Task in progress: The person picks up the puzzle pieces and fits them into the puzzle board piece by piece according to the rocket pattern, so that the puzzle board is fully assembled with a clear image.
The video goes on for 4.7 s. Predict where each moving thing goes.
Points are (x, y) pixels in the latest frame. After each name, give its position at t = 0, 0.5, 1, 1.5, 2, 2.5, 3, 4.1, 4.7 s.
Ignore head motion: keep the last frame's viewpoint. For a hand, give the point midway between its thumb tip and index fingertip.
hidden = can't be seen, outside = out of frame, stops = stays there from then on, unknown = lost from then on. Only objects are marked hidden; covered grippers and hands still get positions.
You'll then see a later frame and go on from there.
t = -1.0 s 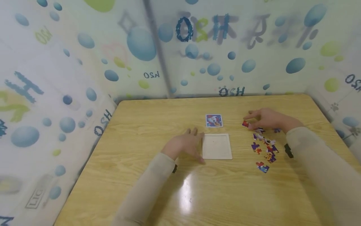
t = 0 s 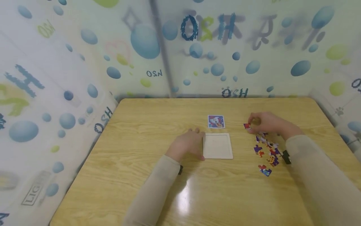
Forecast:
red corner puzzle piece: (248, 126) (248, 126) (239, 115) (221, 127) (212, 136) stops
right hand: (244, 127) (245, 128) (237, 118) (219, 131) (209, 138) (208, 140) (207, 139) (237, 121) (260, 127)

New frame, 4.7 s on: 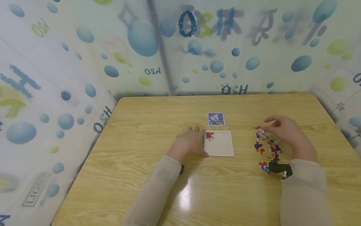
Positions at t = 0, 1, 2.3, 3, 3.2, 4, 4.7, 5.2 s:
red, white and purple edge puzzle piece: (261, 128) (261, 128) (262, 128) (262, 128) (262, 129) (260, 124) (230, 124) (219, 132)
right hand: (261, 124) (262, 129) (262, 129) (262, 129) (262, 129) (260, 126) (229, 125) (218, 133)

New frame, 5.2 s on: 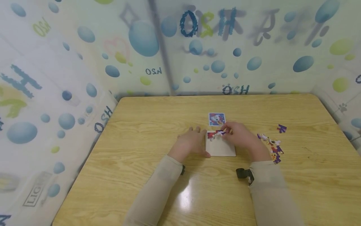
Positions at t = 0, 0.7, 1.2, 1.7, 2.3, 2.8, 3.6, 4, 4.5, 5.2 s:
right hand: (219, 133) (217, 136) (216, 136) (217, 136) (217, 136) (217, 136) (248, 117) (281, 120) (282, 128) (282, 129)

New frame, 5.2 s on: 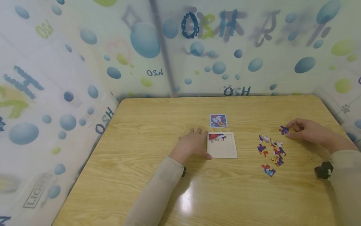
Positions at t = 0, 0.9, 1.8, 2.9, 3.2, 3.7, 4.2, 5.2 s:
purple corner puzzle piece: (284, 130) (283, 131) (283, 130) (244, 132) (234, 136) (228, 137) stops
right hand: (284, 131) (284, 131) (284, 131) (242, 132) (233, 136) (228, 136) (227, 137) (225, 138)

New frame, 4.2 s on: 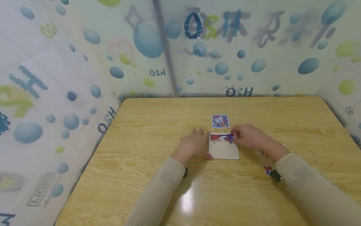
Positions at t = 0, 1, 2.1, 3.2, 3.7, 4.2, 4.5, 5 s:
right hand: (229, 138) (227, 139) (253, 125) (265, 139) (265, 140) (265, 140) (265, 140) (263, 137)

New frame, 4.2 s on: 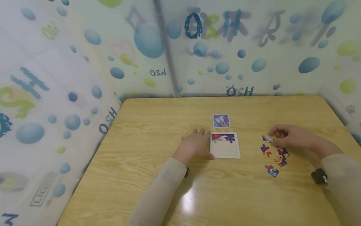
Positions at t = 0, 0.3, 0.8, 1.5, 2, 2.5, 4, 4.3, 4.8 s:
white and purple puzzle piece: (267, 139) (268, 139) (266, 137) (266, 135) (264, 130) (228, 125) (216, 143) stops
right hand: (266, 139) (266, 139) (264, 136) (264, 136) (261, 131) (228, 128) (215, 145) stops

